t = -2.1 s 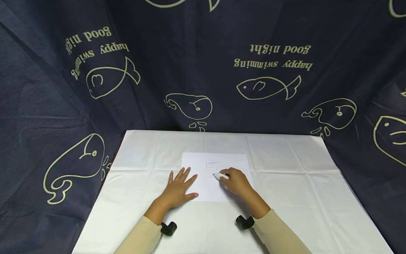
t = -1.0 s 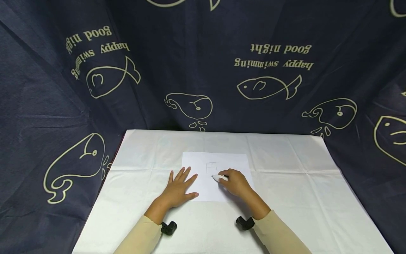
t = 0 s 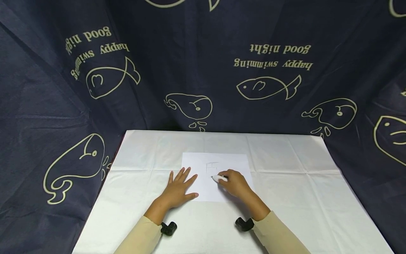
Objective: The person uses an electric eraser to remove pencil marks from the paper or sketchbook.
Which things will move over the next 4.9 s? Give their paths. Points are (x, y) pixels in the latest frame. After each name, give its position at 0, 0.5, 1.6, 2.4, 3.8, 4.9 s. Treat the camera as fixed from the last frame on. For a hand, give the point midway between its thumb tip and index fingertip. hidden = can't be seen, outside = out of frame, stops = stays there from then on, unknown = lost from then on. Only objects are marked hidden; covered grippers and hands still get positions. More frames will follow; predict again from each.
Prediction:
white electric eraser: (219, 178) (221, 177) (218, 179) (219, 178) (223, 172) (224, 171)
right hand: (222, 179) (222, 178) (220, 180) (222, 179) (226, 173) (227, 171)

